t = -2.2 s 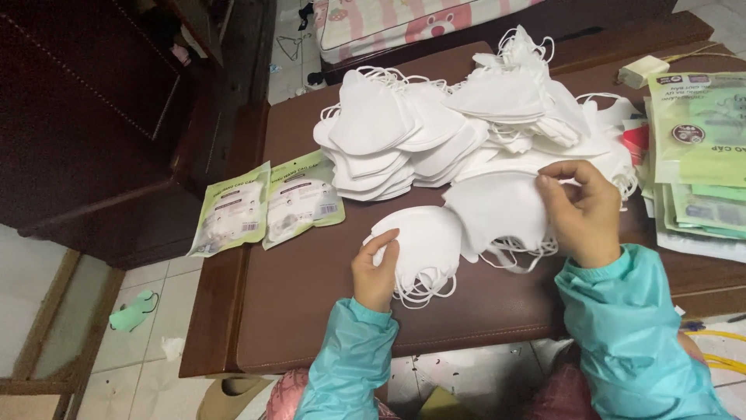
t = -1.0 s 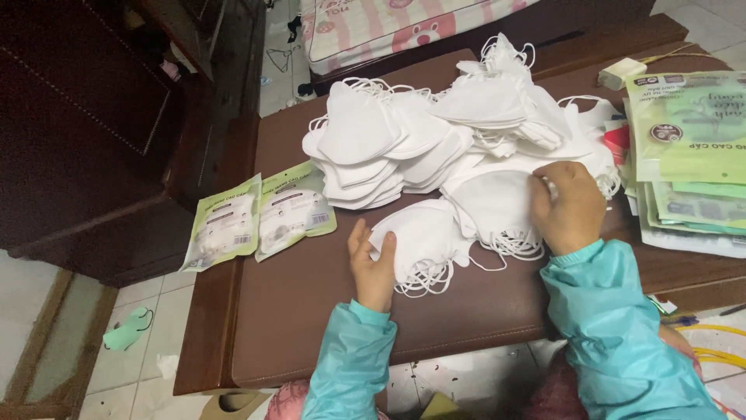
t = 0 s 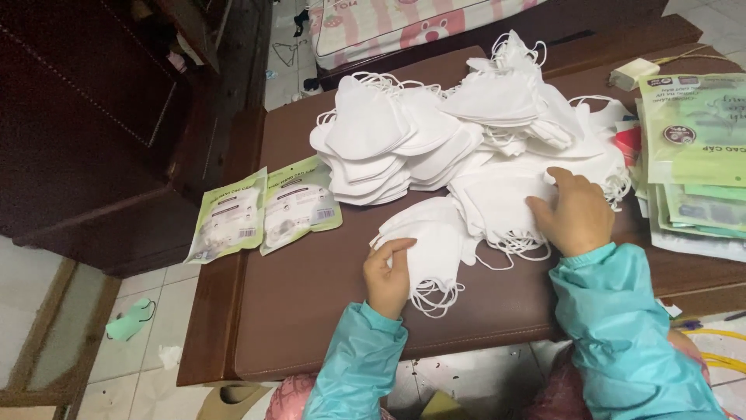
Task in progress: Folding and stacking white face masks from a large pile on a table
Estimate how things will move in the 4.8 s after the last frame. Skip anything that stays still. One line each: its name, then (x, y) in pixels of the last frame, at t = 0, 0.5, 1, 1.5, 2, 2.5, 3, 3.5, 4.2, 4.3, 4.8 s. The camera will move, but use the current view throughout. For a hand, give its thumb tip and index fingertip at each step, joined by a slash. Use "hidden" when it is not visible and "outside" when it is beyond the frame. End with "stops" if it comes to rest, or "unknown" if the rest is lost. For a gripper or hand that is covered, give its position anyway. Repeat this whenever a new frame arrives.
white face mask: (508, 198) (440, 236) (433, 242) hidden hidden hidden hidden hidden hidden hidden hidden
white face mask: hidden (502, 190) (502, 190) (470, 213) (427, 243) (427, 243) hidden hidden hidden hidden hidden
white face mask: hidden hidden hidden hidden (503, 194) (501, 195) (431, 240) (429, 242) hidden hidden hidden
white face mask: hidden hidden hidden hidden hidden hidden (502, 190) (502, 190) (425, 242) stops
left hand: (400, 246)/(414, 243) (404, 241)/(404, 225) (404, 244)/(408, 234) (395, 235)/(402, 230) (406, 242)/(376, 215) (405, 244)/(408, 233) (407, 240)/(401, 227) (405, 245)/(406, 233) (394, 232)/(405, 228) (404, 237)/(404, 234) (402, 246)/(400, 228)
right hand: (531, 201)/(552, 171) (478, 210)/(478, 200) (526, 203)/(542, 181) (512, 193)/(515, 187) (525, 188)/(544, 165) (535, 180)/(542, 174) (467, 222)/(470, 207) (530, 187)/(543, 164) (458, 223)/(458, 219) (463, 222)/(468, 203) (526, 189)/(532, 174)

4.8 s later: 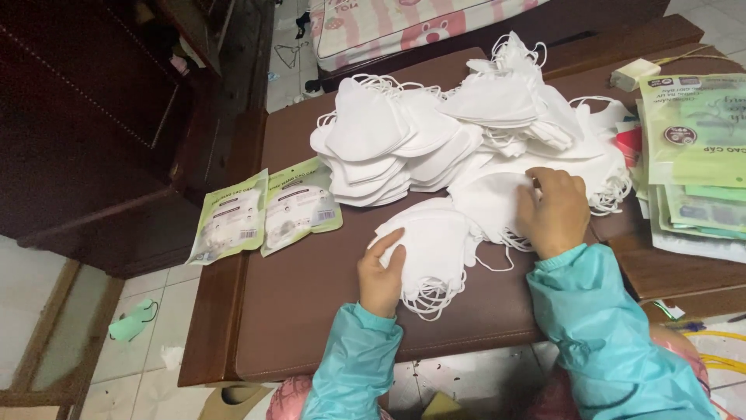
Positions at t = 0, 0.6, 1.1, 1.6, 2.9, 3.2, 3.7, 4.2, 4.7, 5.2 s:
white face mask: (494, 201) (441, 233) (430, 242) hidden hidden hidden hidden hidden hidden hidden
white face mask: hidden hidden (488, 197) (457, 219) (424, 237) (424, 237) hidden hidden hidden hidden
white face mask: hidden hidden hidden hidden (491, 194) (488, 197) (436, 246) (436, 246) hidden hidden
white face mask: hidden hidden hidden hidden hidden hidden (491, 195) (491, 195) (457, 223) (432, 241)
left hand: (402, 248)/(400, 230) (393, 234)/(407, 231) (401, 246)/(399, 240) (390, 240)/(399, 245) (389, 245)/(390, 227) (398, 244)/(401, 232) (404, 250)/(403, 233) (404, 250)/(406, 237) (389, 238)/(407, 234) (393, 244)/(403, 248)
right hand: (526, 190)/(532, 176) (482, 210)/(485, 198) (514, 202)/(528, 173) (499, 199)/(498, 192) (532, 175)/(534, 168) (533, 178)/(541, 169) (515, 181)/(531, 154) (531, 174)/(529, 170) (500, 193)/(503, 185) (550, 173)/(544, 160)

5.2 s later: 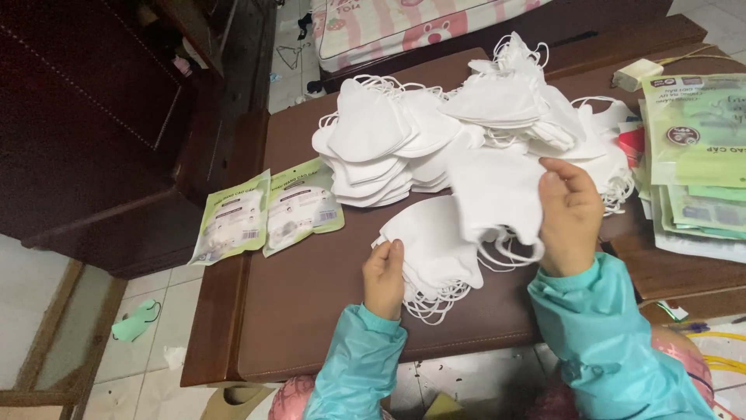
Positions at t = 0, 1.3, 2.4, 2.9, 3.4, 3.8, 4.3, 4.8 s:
white face mask: (495, 195) (435, 242) hidden hidden hidden hidden hidden hidden
white face mask: hidden (516, 177) (432, 234) hidden hidden hidden hidden hidden
white face mask: hidden hidden (506, 169) (433, 236) (431, 240) (433, 239) (424, 250) hidden
white face mask: hidden hidden (488, 221) (484, 220) (481, 219) (508, 191) (483, 196) (418, 234)
left hand: (394, 246)/(404, 250) (409, 250)/(412, 239) (406, 251)/(411, 241) (410, 244)/(406, 238) (413, 244)/(409, 240) (393, 238)/(407, 229) (380, 242)/(405, 228) (390, 243)/(385, 239)
right hand: (551, 174)/(545, 161) (554, 169)/(561, 160) (540, 174)/(543, 168) (483, 212)/(485, 198) (491, 223)/(496, 208) (540, 186)/(545, 184) (538, 189)/(543, 187) (494, 211)/(497, 200)

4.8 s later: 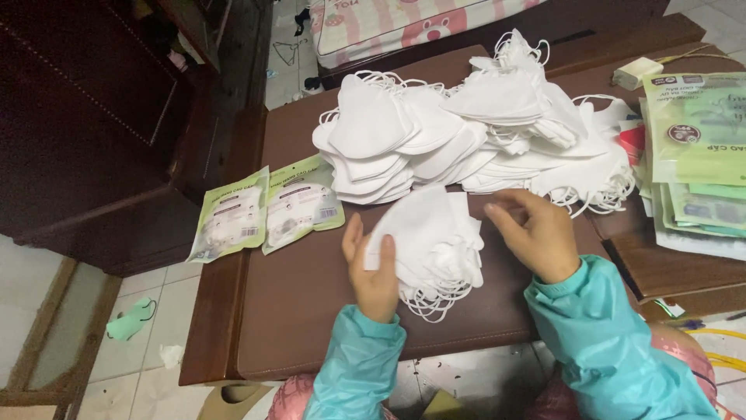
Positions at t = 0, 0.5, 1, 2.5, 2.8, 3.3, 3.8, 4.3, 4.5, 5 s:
white face mask: (417, 231) (385, 232) (407, 215) hidden hidden hidden hidden hidden hidden hidden
stack of white face masks: (441, 254) (435, 249) (519, 195) (522, 201) stops
white face mask: hidden hidden hidden (518, 183) (518, 183) (457, 218) (427, 238) stops
left hand: (389, 239)/(384, 236) (354, 229)/(368, 220) (384, 219)/(381, 209) (406, 234)/(402, 225) (402, 238)/(375, 208) (394, 230)/(405, 224) (403, 241)/(378, 211) (402, 242)/(406, 230) stops
right hand: (492, 209)/(495, 198) (429, 249)/(456, 196) (531, 196)/(578, 147) (501, 191)/(502, 175) (539, 191)/(552, 172) (501, 193)/(502, 185) (538, 190)/(551, 160) (536, 187)/(541, 170) (533, 191)/(543, 171) (531, 191)/(539, 169)

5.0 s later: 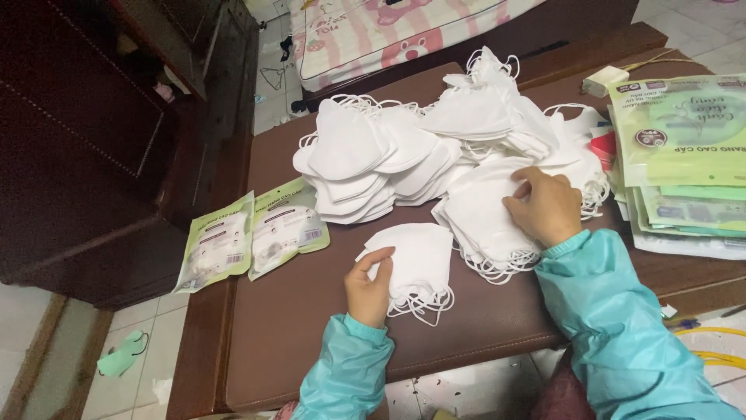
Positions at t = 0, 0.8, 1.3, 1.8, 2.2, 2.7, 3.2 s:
white face mask: (491, 208) (489, 203) (415, 257) (412, 254) hidden hidden hidden
white face mask: hidden hidden (496, 190) (494, 220) (421, 266) (415, 259) (412, 252)
right hand: (510, 201)/(516, 179) (518, 176)/(521, 167) (468, 225)/(469, 202) (507, 218)/(513, 206) (424, 258)/(422, 228) (521, 208)/(534, 183) (540, 180)/(535, 171)

